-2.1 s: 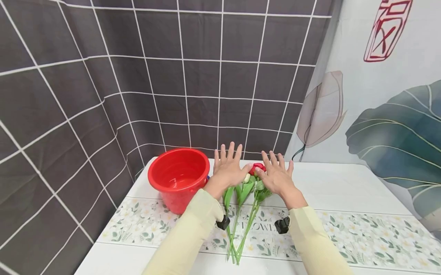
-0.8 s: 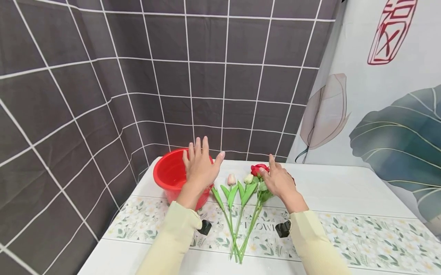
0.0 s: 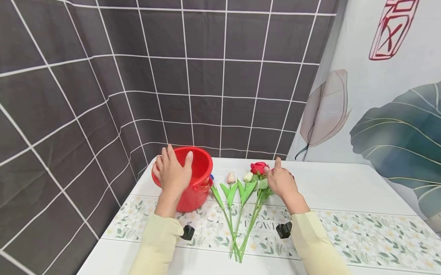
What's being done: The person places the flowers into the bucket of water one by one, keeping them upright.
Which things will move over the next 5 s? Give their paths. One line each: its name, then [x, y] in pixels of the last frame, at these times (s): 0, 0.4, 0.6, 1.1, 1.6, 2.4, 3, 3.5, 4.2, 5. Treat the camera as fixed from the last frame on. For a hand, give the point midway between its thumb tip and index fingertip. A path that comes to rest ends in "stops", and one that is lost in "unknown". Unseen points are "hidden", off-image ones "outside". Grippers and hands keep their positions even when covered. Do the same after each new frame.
left hand: [182, 150] [169, 152] [164, 154] [155, 157] [151, 160] [149, 164] [151, 165] stops
right hand: [277, 162] [279, 164] [279, 165] [279, 167] [278, 172] [270, 193] [267, 200] [265, 206] stops

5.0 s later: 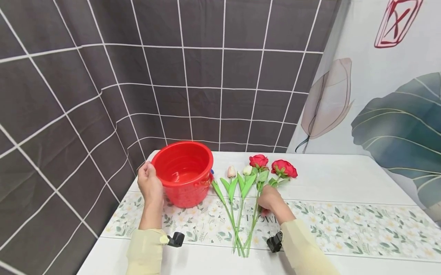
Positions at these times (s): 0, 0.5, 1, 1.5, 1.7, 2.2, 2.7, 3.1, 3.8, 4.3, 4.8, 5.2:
large red rose with stem: [270, 186] [271, 185] [271, 181] [271, 177] [272, 173] [271, 161] [269, 149] [264, 144] [259, 133] [254, 124] [248, 114] [241, 108]
right hand: [265, 203] [267, 201] [269, 198] [273, 194] [275, 189] [272, 176] [265, 166] [260, 160] [253, 148] [248, 138] [240, 129] [233, 125]

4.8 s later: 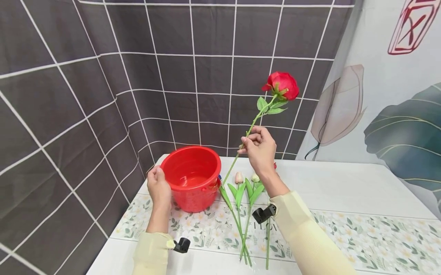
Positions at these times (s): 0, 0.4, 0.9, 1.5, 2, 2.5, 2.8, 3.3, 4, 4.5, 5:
large red rose with stem: [256, 119] [250, 114] [244, 113] [235, 118] [226, 124] [220, 128] [216, 129] [210, 133] [212, 146] stops
right hand: [248, 134] [242, 130] [236, 129] [227, 134] [219, 141] [213, 148] [210, 150] [206, 155] [203, 161] [212, 157] [226, 152]

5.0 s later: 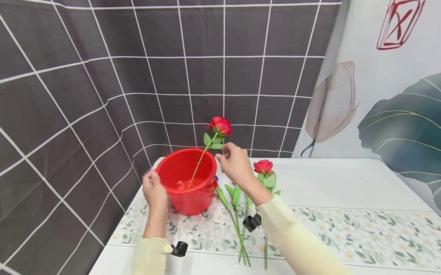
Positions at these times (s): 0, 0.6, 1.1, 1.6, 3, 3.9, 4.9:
right hand: [221, 154] [239, 156] [252, 158] [268, 165] [272, 208] [273, 220] [267, 218]

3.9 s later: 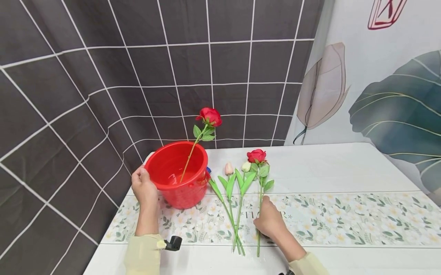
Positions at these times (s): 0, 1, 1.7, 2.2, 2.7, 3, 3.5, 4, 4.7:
smaller red rose with stem: [262, 185] [260, 182] [258, 177] [257, 172] [259, 163] [258, 159] [255, 148] [254, 142] [243, 130]
right hand: [267, 211] [260, 209] [260, 202] [261, 197] [261, 189] [260, 185] [257, 177] [256, 172] [247, 161]

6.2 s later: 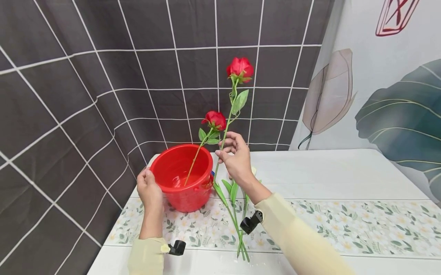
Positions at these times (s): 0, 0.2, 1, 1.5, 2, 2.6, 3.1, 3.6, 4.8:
smaller red rose with stem: [231, 113] [227, 112] [216, 112] [211, 112] [207, 120] [202, 140] [197, 144] stops
right hand: [223, 143] [219, 141] [210, 139] [207, 141] [205, 147] [196, 163] [197, 158] [214, 153] [244, 184]

